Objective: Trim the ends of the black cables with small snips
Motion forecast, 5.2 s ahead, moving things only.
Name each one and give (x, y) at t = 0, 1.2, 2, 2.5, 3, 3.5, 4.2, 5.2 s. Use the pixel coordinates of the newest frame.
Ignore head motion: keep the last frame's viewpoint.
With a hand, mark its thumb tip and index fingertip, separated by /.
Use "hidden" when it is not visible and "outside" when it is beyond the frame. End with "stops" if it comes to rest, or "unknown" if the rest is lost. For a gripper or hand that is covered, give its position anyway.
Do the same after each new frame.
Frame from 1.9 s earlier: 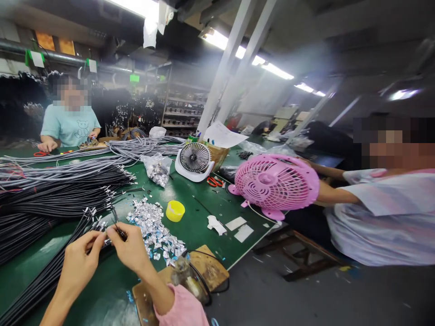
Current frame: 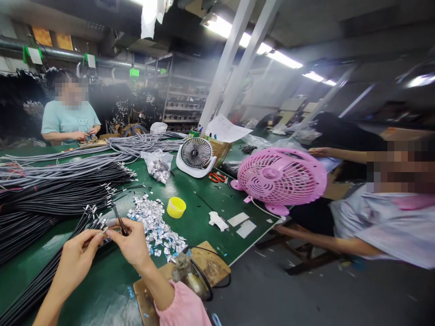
small dark snips: (122, 226) (123, 225) (121, 231) (121, 230) (124, 227) (118, 235) (125, 229) (124, 228)
left hand: (107, 233)/(104, 243) (111, 234)/(105, 251) (108, 235)/(106, 245) (104, 236)/(104, 244) (105, 235)/(105, 243) (104, 236)/(105, 242) (107, 238)/(105, 243) (103, 236)/(109, 231)
right hand: (101, 229)/(102, 226) (107, 228)/(108, 228) (108, 226)/(117, 240) (110, 230)/(112, 238) (110, 228)/(102, 224) (112, 235)/(100, 234) (112, 228)/(106, 225) (109, 231)/(105, 226)

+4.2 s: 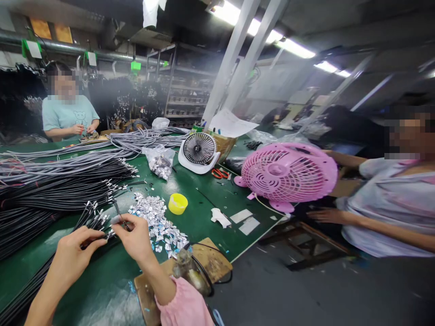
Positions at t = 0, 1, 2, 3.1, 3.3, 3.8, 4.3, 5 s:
small dark snips: (126, 225) (124, 224) (123, 228) (121, 229) (122, 230) (120, 227) (117, 234) (124, 231)
black cable: (94, 239) (96, 237) (98, 235) (100, 236) (101, 236) (84, 238) (88, 238) (95, 243)
left hand: (107, 234)/(105, 239) (104, 232)/(110, 227) (99, 231)/(105, 231) (103, 233)/(109, 236) (104, 233)/(110, 236) (92, 228)/(98, 233) (94, 229)/(99, 231) (100, 226)/(99, 239)
right hand: (112, 224)/(106, 221) (110, 227)/(106, 222) (108, 225)/(103, 223) (110, 229)/(103, 229) (110, 229)/(103, 230) (107, 226)/(102, 217) (106, 229)/(101, 244) (112, 225)/(110, 235)

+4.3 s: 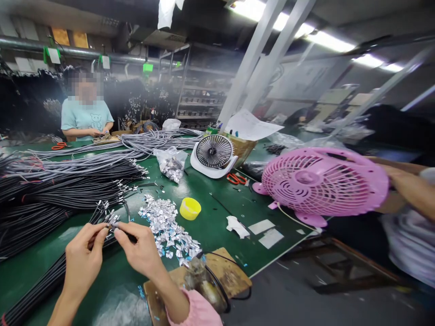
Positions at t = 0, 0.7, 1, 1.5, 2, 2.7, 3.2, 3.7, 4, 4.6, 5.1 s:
small dark snips: (127, 235) (134, 232) (133, 224) (129, 243) (143, 221) (134, 235) (136, 226) (131, 235) (132, 239) (134, 239) (136, 239)
black cable: (99, 236) (105, 242) (103, 239) (107, 241) (106, 241) (105, 241) (103, 242) (97, 237) (98, 239) stops
left hand: (106, 228)/(110, 230) (112, 226)/(110, 238) (114, 234)/(113, 240) (117, 235)/(117, 244) unknown
right hand: (116, 229)/(111, 243) (123, 225)/(121, 235) (118, 226)/(127, 240) (123, 243)/(112, 240) (123, 217)/(128, 228) (119, 230)/(115, 238) (116, 226)/(123, 243) (118, 225)/(111, 222) (116, 232)/(105, 244) (117, 232)/(111, 242) (120, 229)/(119, 248)

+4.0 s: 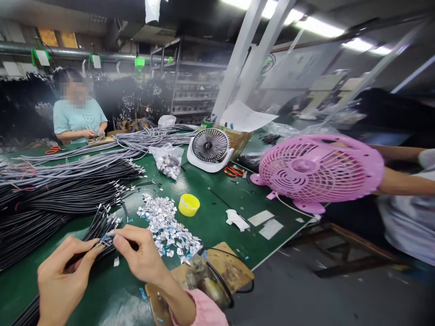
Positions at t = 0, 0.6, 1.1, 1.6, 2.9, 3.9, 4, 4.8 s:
small dark snips: (130, 243) (132, 242) (134, 242) (134, 240) (130, 238) (150, 221) (142, 230) (135, 247)
black cable: (94, 245) (95, 245) (97, 247) (102, 251) (107, 240) (107, 249) (105, 247) (91, 245)
left hand: (103, 244)/(101, 246) (103, 244)/(99, 242) (103, 241)/(98, 258) (112, 244)/(103, 266) (114, 246)/(102, 254) (110, 241)/(106, 253) (112, 243)/(109, 249) (101, 247)/(96, 253)
right hand: (112, 237)/(103, 250) (114, 236)/(109, 247) (117, 233)/(117, 253) (105, 240)/(119, 256) (112, 232)/(125, 246) (137, 211)/(136, 217) (127, 220)/(123, 224) (112, 242)/(105, 238)

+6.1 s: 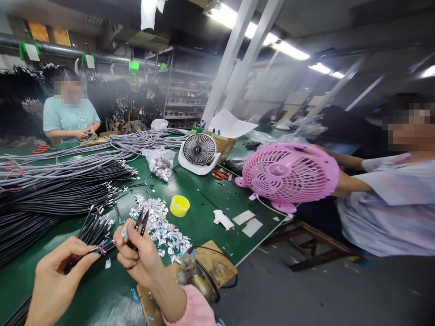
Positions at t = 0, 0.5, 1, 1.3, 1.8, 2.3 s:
small dark snips: (139, 228) (121, 239) (125, 246) stops
black cable: (92, 251) (84, 248) (86, 248) (86, 250) stops
left hand: (101, 250)/(93, 259) (95, 246)/(88, 254) (88, 245)/(87, 253) (88, 246)/(87, 253) (88, 248)/(91, 252) (88, 248)/(91, 251)
right hand: (126, 223)/(115, 237) (106, 241)/(103, 228) (107, 239)/(98, 243) (107, 242)/(99, 243) (106, 243)/(102, 253) (106, 241)/(100, 251)

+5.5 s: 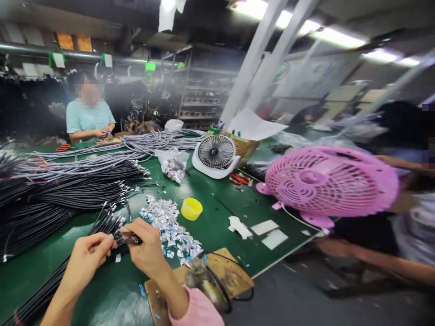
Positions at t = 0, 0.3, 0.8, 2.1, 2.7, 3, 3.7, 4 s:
left hand: (116, 236)/(113, 252) (115, 235)/(111, 254) (122, 241)/(110, 251) (121, 238)/(112, 248) (110, 238)/(99, 249) stops
right hand: (124, 226)/(127, 245) (118, 229)/(127, 241) (128, 221)/(133, 238) (118, 230)/(120, 248) (116, 236)/(110, 240) (116, 234)/(111, 242) (117, 233)/(110, 241) (119, 234)/(112, 236)

